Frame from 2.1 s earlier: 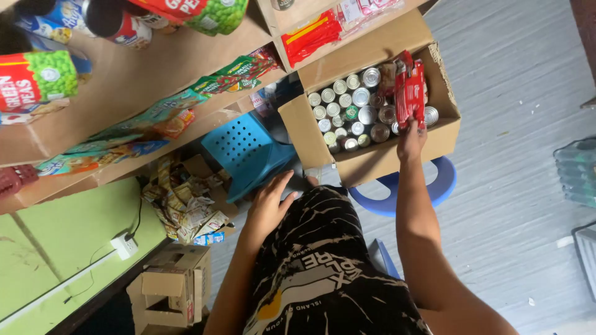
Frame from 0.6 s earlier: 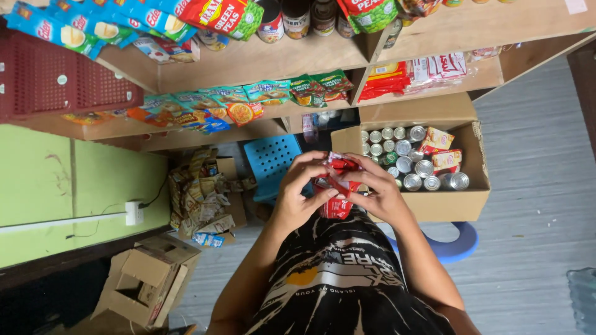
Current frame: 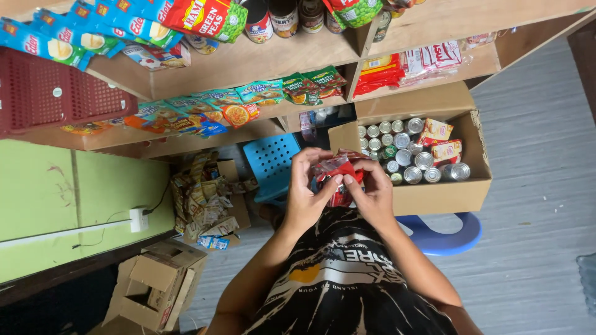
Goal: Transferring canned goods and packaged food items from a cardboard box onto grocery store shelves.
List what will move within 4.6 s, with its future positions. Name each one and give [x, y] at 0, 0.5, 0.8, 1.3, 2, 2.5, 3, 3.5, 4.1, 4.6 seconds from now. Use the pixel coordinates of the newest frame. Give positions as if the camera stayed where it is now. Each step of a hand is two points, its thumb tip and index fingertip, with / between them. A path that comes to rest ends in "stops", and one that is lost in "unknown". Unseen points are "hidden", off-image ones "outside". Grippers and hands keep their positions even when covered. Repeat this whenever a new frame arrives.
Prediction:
red Great Taste coffee pack: [337, 179] [341, 182] [341, 179] [344, 183] [342, 179] [340, 175] [333, 171] [307, 178] [309, 194] [215, 181]
left hand: [340, 177]/[320, 152] [324, 170]/[325, 166] [329, 177]/[324, 169] [334, 179]/[336, 166] [339, 175]/[334, 162] [329, 169]/[328, 160] [333, 172]/[317, 146] [283, 161]/[281, 140] [315, 191]/[293, 154] [208, 182]/[183, 164]
right hand: [346, 178]/[351, 169] [353, 169]/[360, 175] [348, 170]/[362, 171] [355, 170]/[352, 166] [355, 169]/[350, 171] [349, 169]/[343, 158] [343, 164]/[337, 152] [311, 209]/[312, 162] [304, 196]/[301, 168] [218, 193]/[209, 150]

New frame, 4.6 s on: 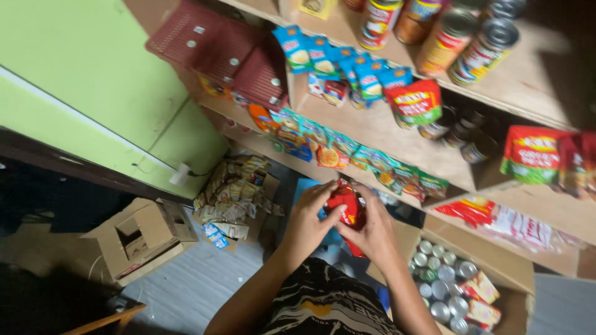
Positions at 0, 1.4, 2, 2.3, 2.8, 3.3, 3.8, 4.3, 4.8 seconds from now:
red Great Taste coffee pack: [347, 210] [200, 35] outside outside outside outside outside hidden hidden
left hand: [342, 208]/[334, 182] [177, 52]/[149, 23] outside outside outside outside outside [219, 77]/[210, 46] [252, 177]/[257, 159]
right hand: [338, 220]/[359, 184] [233, 71]/[274, 13] [240, 44]/[242, 26] [243, 51]/[249, 30] [243, 47]/[249, 24] [244, 46]/[249, 22] [245, 52]/[247, 26] [236, 87]/[241, 63] [271, 196]/[275, 183]

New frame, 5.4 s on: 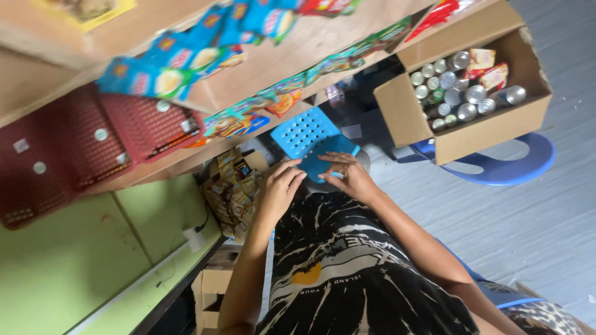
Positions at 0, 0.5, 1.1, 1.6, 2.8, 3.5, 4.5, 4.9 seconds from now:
Coffee-mate creamer box: [481, 61] [481, 61] [481, 61] [481, 61] [481, 61] [487, 54] [484, 56] [425, 117]
left hand: [302, 175]/[300, 171] [388, 154]/[392, 141] [395, 170]/[395, 155] [389, 177]/[384, 162] [510, 93]/[499, 82] [495, 99]/[485, 89] [486, 84]/[457, 64] [426, 113]/[387, 97]
right hand: [323, 180]/[323, 176] [408, 153]/[400, 148] [415, 157]/[407, 151] [422, 158]/[414, 151] [477, 73]/[468, 73] [479, 64]/[473, 67] [499, 77]/[484, 68] [442, 131]/[425, 120]

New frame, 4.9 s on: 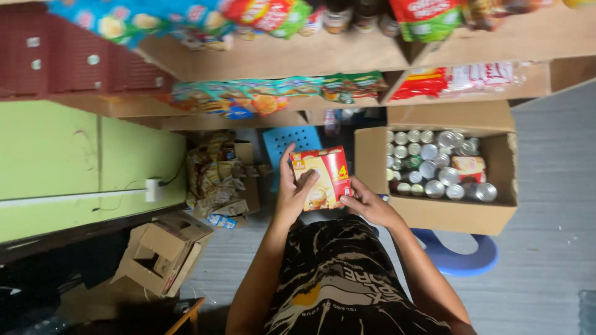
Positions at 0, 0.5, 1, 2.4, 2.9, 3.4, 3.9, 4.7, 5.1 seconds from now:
Coffee-mate creamer box: [321, 178] [233, 201] [211, 178] outside outside outside outside outside hidden
left hand: [317, 175]/[294, 147] [229, 191]/[213, 181] [214, 188]/[176, 167] outside outside outside outside outside [170, 143]/[158, 112]
right hand: [341, 198]/[338, 182] [248, 206]/[255, 176] [234, 179]/[238, 146] [124, 121]/[117, 97] [131, 120]/[125, 102] [128, 117]/[122, 106] [132, 119]/[124, 106] [137, 124]/[131, 104] [183, 141]/[179, 115]

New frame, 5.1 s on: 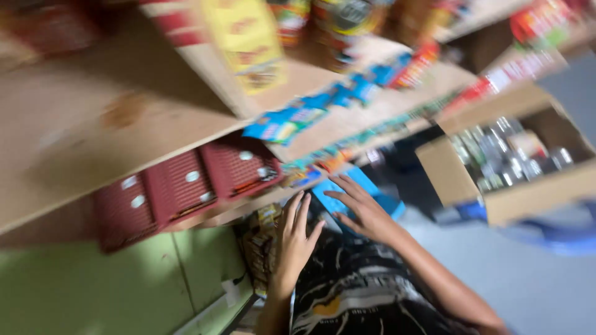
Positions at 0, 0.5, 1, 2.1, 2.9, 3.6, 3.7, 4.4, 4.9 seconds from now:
blue Angel creamer can: [559, 159] [559, 159] [559, 159] [538, 161] [441, 159] [390, 185] [390, 185] [374, 114] [381, 106]
left hand: [324, 221]/[309, 195] [397, 220]/[395, 191] [488, 196]/[487, 170] [515, 170]/[508, 152] [453, 179]/[422, 150] [375, 185]/[373, 175] [389, 186]/[376, 175] [387, 125]/[352, 110] [379, 121]/[369, 96]
right hand: [337, 213]/[329, 190] [411, 213]/[407, 197] [496, 182]/[489, 180] [528, 159]/[542, 153] [446, 166]/[442, 131] [399, 173]/[385, 169] [398, 175]/[385, 169] [418, 166]/[410, 155] [426, 163]/[419, 154]

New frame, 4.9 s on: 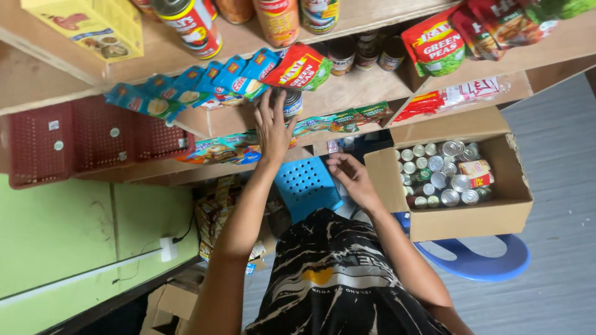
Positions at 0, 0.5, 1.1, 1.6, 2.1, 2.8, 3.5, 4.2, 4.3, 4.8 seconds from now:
blue Angel creamer can: [291, 102] hidden hidden hidden hidden hidden hidden [302, 61] stops
left hand: [297, 117]/[279, 90] [282, 96]/[275, 88] [304, 89]/[298, 72] [307, 63]/[299, 60] [320, 97]/[311, 77] [310, 171]/[302, 156] [330, 177]/[323, 156] [401, 196]/[406, 174] [407, 197]/[411, 175] [426, 197]/[429, 176]
right hand: [333, 168]/[331, 158] [332, 170]/[329, 159] [338, 171]/[335, 161] [340, 170]/[337, 160] [341, 169]/[339, 158] [317, 170]/[315, 161] [343, 181]/[345, 160] [420, 204]/[427, 191] [426, 202]/[432, 192] [449, 188]/[465, 180]

